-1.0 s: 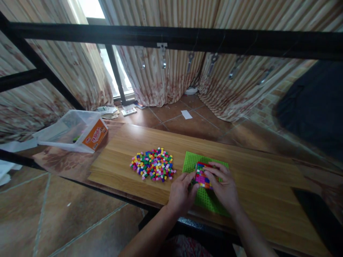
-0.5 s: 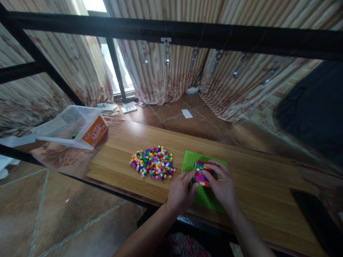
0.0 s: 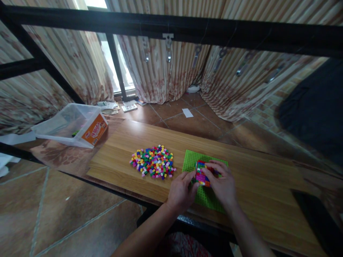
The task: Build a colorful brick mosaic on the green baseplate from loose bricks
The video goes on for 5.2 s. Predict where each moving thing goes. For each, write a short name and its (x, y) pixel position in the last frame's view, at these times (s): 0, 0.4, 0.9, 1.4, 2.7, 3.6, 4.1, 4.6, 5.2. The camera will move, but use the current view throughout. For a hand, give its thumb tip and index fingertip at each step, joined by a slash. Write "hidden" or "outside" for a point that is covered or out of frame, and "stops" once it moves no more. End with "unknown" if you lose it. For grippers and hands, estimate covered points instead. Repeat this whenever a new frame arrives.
small pink brick: (175, 169) (175, 169) (175, 169) (175, 169) (207, 173) hidden hidden hidden hidden
left hand: (199, 184)/(198, 172) (198, 184)/(198, 173) (196, 184)/(198, 173) (164, 188)/(169, 179) (134, 160)/(134, 155) stops
right hand: (204, 168)/(205, 166) (203, 168)/(204, 166) (211, 167)/(209, 165) (183, 181)/(176, 177) (211, 175)/(205, 172) (211, 168)/(210, 167) (205, 167)/(209, 162) (205, 167)/(209, 162) (172, 181)/(168, 181)

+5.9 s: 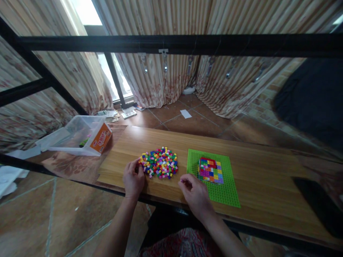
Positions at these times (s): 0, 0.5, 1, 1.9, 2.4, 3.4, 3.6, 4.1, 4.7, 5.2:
small magenta brick: (180, 183) (212, 172) (204, 168) hidden hidden hidden hidden hidden hidden hidden
small lilac brick: hidden hidden hidden hidden hidden hidden hidden (173, 177) (212, 171) (209, 167)
right hand: (182, 182)/(180, 184) (214, 173)/(211, 171) (206, 169)/(202, 169) (206, 166)/(207, 168) (205, 165)/(206, 170) (177, 174)/(172, 175) (176, 175)/(172, 177) (175, 177)/(172, 178) (213, 171)/(211, 171) (209, 167)/(207, 168)

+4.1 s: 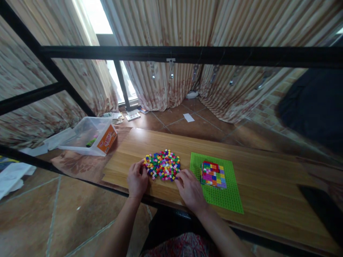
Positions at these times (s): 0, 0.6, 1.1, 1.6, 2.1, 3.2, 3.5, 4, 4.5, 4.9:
small lilac brick: (176, 179) (214, 174) (211, 171) hidden hidden hidden hidden hidden hidden hidden
small red brick: hidden (181, 177) (181, 177) (181, 177) (181, 177) (181, 177) (181, 177) (179, 177) (198, 179) (215, 171)
right hand: (178, 179)/(175, 180) (216, 175)/(214, 175) (212, 171)/(210, 171) (217, 171)/(217, 170) (215, 168)/(216, 166) (221, 166)/(219, 167) (208, 174)/(204, 173) (181, 178)/(179, 180) (200, 183)/(196, 181) (217, 173)/(215, 172)

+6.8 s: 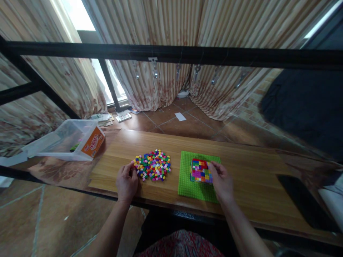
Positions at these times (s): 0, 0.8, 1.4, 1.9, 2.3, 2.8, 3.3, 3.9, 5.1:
right hand: (210, 164)/(210, 163) (168, 182)/(163, 183) (167, 180)/(164, 183) (188, 182)/(183, 182) (202, 170)/(200, 171) (202, 168)/(202, 171) (201, 168)/(202, 173) (214, 168)/(211, 170) (163, 185)/(165, 183)

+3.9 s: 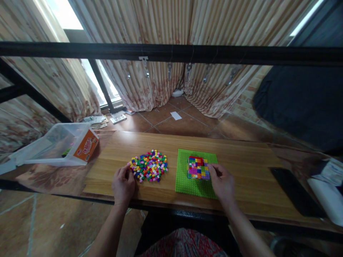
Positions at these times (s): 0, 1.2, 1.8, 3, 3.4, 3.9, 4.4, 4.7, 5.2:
small purple brick: hidden hidden (164, 182) (201, 166) (200, 166) (199, 166) hidden hidden hidden
right hand: (209, 165)/(207, 167) (160, 186)/(162, 183) (165, 183)/(164, 185) (201, 167)/(200, 167) (202, 167)/(200, 168) (201, 165)/(204, 167) (199, 164)/(203, 166) (207, 169)/(209, 166) (201, 177)/(202, 162)

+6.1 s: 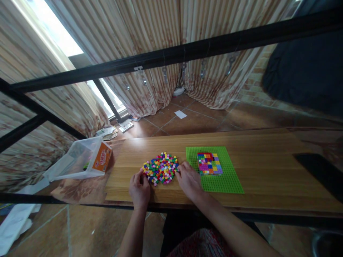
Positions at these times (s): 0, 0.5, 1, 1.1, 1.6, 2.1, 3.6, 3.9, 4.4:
small lime green brick: hidden (183, 176) (192, 180) (193, 180) (207, 178) (212, 160) hidden hidden hidden
left hand: (144, 175)/(145, 171) (158, 176)/(155, 169) (194, 183)/(194, 182) (195, 184)/(195, 183) (199, 187)/(198, 186) (194, 184)/(191, 186) (193, 185)/(192, 186) (195, 184)/(194, 186) (195, 183)/(194, 186)
right hand: (178, 172)/(177, 173) (185, 179)/(184, 177) (195, 183)/(193, 180) (195, 183)/(194, 183) (210, 178)/(207, 181) (214, 160)/(209, 162) (209, 159)/(211, 157) (207, 159)/(209, 158) (206, 159)/(209, 158)

